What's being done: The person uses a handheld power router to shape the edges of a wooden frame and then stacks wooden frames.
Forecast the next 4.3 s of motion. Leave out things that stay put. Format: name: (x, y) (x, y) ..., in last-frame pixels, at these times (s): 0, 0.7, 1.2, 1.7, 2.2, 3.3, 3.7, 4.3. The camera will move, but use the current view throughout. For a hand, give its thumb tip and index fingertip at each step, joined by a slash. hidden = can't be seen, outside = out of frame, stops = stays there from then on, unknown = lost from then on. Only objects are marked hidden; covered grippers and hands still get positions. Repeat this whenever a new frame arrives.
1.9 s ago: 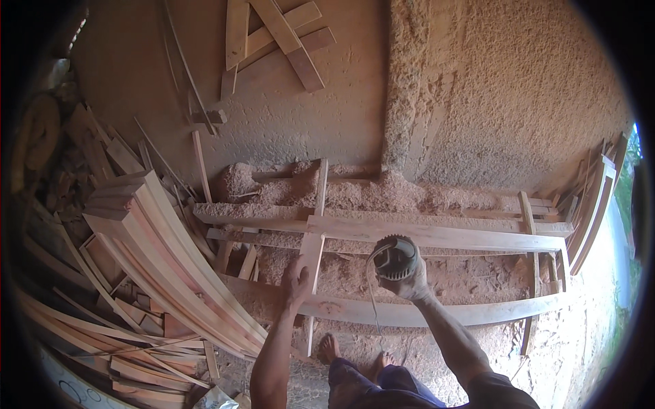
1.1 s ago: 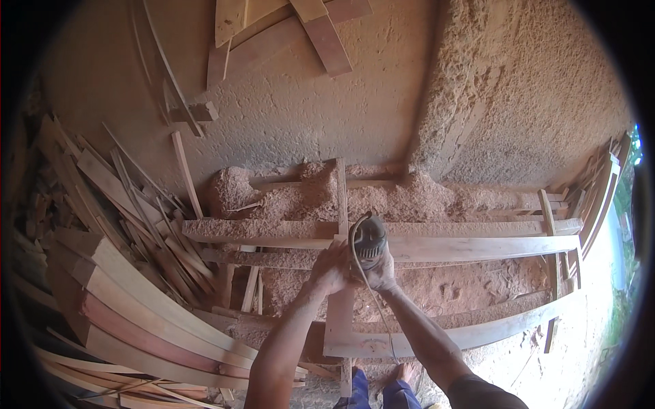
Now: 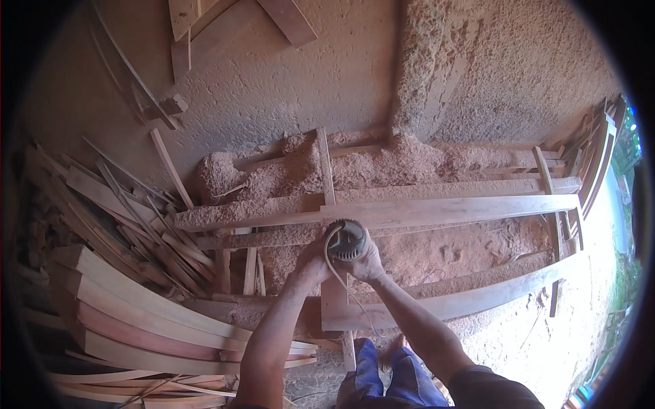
handheld power router: (346, 242) (344, 299) (340, 301) (338, 269) (342, 239) (334, 215) (375, 212) (369, 212)
left hand: (342, 264)/(344, 239) (342, 313)/(344, 289) (343, 310)/(342, 295) (350, 322)/(326, 292) (348, 322)/(322, 289) (345, 326)/(321, 290) (348, 323)/(321, 289) (348, 312)/(326, 279)
right hand: (330, 263)/(344, 225) (334, 318)/(338, 290) (335, 316)/(338, 284) (333, 284)/(341, 254) (330, 257)/(340, 227) (333, 232)/(348, 209) (361, 223)/(384, 209) (350, 225)/(369, 211)

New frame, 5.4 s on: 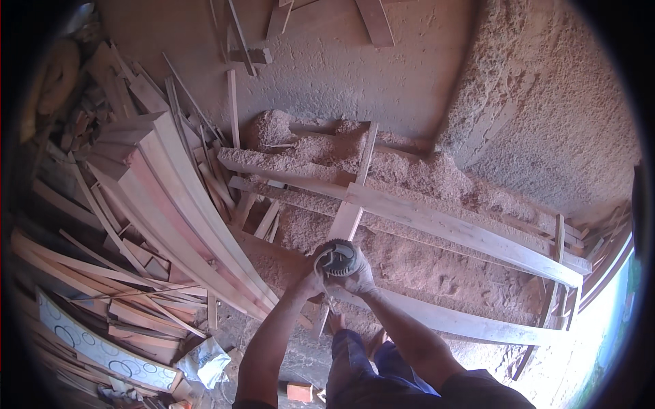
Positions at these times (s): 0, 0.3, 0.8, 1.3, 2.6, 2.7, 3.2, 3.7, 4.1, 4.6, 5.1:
handheld power router: (337, 260) (335, 264) (330, 266) (357, 282) (422, 297) (416, 293) (374, 274) (344, 257) (329, 254) (327, 256) (331, 248)
long rectangular wooden frame: (471, 235) (471, 235) (453, 230) (465, 231) (452, 229) (453, 228) (447, 224) (440, 219) (437, 221) (437, 225) (437, 227)
left hand: (335, 277)/(329, 251) (339, 281)/(329, 258) (346, 281)/(314, 270) (376, 295)/(352, 282) (370, 304)/(357, 299) (370, 303)/(358, 297) (365, 303)/(354, 298) (370, 308)/(364, 304) (370, 309)/(358, 306) (371, 309)/(353, 309) (349, 282)/(315, 274)
right hand: (325, 278)/(335, 247) (325, 286)/(326, 252) (336, 294)/(314, 254) (369, 302)/(347, 273) (418, 317)/(405, 292) (412, 314)/(398, 289) (374, 299)/(363, 276) (344, 284)/(334, 269) (332, 286)/(325, 271) (324, 283)/(323, 259) (327, 275)/(331, 246)

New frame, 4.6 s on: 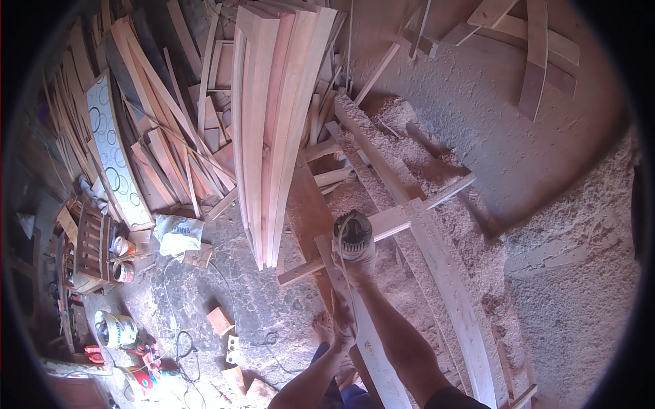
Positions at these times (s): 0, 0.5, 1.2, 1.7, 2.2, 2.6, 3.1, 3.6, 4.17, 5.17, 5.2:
handheld power router: (353, 235) (362, 232) (366, 288) (369, 325) (383, 363) (392, 395) outside outside outside (387, 336) (387, 333)
long rectangular wooden frame: (454, 291) (455, 290) (462, 314) (474, 345) (474, 359) (478, 366) (484, 375) (486, 368) (479, 351) (470, 339) (470, 338)
left hand: (342, 308)/(329, 295) (349, 270)/(331, 238) (358, 295)/(356, 284) (373, 352)/(369, 328) (384, 383)/(378, 361) (383, 403)/(385, 386) outside outside/(375, 391) (389, 394)/(381, 373) (384, 396)/(371, 378) (384, 396)/(370, 378)
right hand: (330, 253)/(348, 235) (339, 249)/(363, 232) (353, 316)/(360, 277) (367, 352)/(377, 323) (380, 387)/(389, 359) outside/(402, 385) outside outside outside/(415, 399) (370, 358)/(386, 331) (370, 356)/(386, 330)

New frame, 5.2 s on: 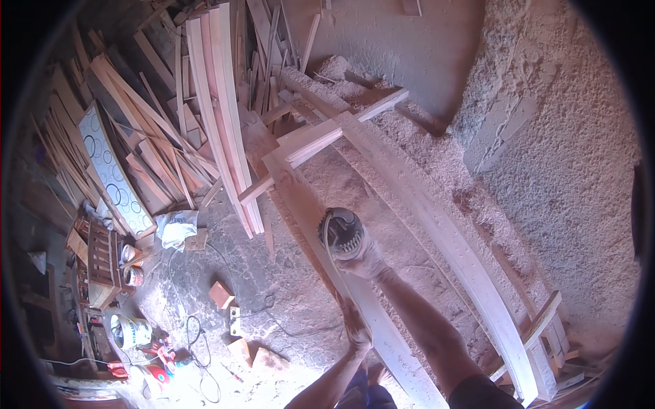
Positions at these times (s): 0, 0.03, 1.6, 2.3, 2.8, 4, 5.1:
handheld power router: (342, 234) (340, 230) (389, 331) (404, 329) (419, 300) (374, 272) (436, 386)
long rectangular wooden frame: (430, 217) (430, 217) (487, 300) (474, 282) (467, 257) (460, 244) (489, 293)
left hand: (357, 308)/(341, 291) (357, 308)/(341, 291) (399, 354)/(387, 329) (394, 370)/(394, 361) (376, 332)/(387, 325) (380, 308)/(372, 275) (429, 398)/(422, 381)
right hand: (330, 262)/(340, 230) (329, 259)/(339, 227) (386, 357)/(396, 321) (392, 354)/(407, 320) (401, 333)/(416, 297) (366, 306)/(372, 268) (420, 402)/(433, 375)

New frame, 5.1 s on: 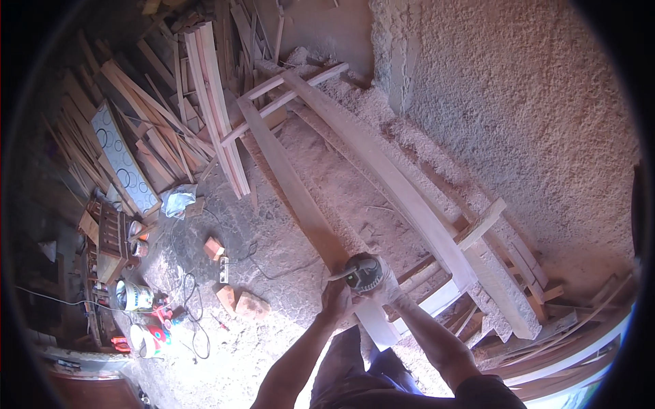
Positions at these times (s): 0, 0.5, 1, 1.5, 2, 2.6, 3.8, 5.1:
handheld power router: (364, 274) (372, 288) (359, 263) (333, 224) (310, 185) (284, 150) (369, 282) (391, 310)
long rectangular wooden frame: (387, 172) (379, 166) (372, 157) (369, 155) (367, 149) (355, 141) (389, 180) (392, 179)
left hand: (366, 296)/(354, 273) (343, 279)/(327, 264) (332, 267)/(331, 257) (332, 269)/(333, 261) (337, 277)/(332, 267) (336, 270)/(321, 260) (374, 297)/(361, 276) (396, 329)/(371, 305)
right hand: (351, 293)/(357, 258) (358, 299)/(363, 275) (345, 278)/(349, 251) (324, 244)/(329, 217) (304, 210)/(309, 187) (283, 179)/(289, 158) (359, 306)/(362, 267) (378, 324)/(380, 297)

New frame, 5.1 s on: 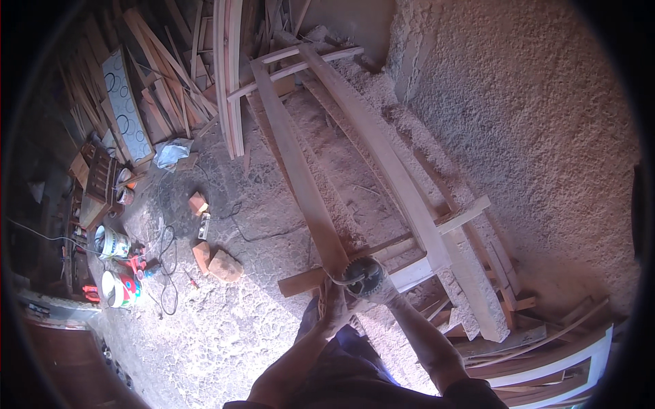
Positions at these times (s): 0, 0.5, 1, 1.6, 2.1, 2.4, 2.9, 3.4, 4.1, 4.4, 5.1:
handheld power router: (363, 278) (346, 245) (355, 256) (368, 289) (342, 223) (316, 164) (288, 116) (307, 151) (345, 160) (367, 181) (327, 406)
long rectangular wooden frame: (385, 150) (376, 149) (381, 148) (380, 145) (378, 136) (367, 126) (360, 118) (357, 111) (356, 106) (367, 132) (397, 136)
left hand: (365, 298)/(344, 266) (362, 303)/(331, 269) (356, 277)/(337, 251) (345, 278)/(350, 270) (342, 243)/(328, 219) (316, 190)/(307, 160) (296, 149)/(289, 123) (309, 166)/(304, 148) (273, 160)/(281, 142) (280, 148)/(298, 137) (343, 71)/(345, 54)
right hand: (348, 290)/(355, 262) (334, 262)/(338, 233) (340, 273)/(345, 243) (353, 304)/(358, 277) (325, 244)/(330, 212) (299, 187)/(307, 158) (280, 138)/(292, 115) (290, 169)/(307, 140) (333, 173)/(355, 153) (352, 185)/(385, 168) (336, 348)/(354, 385)

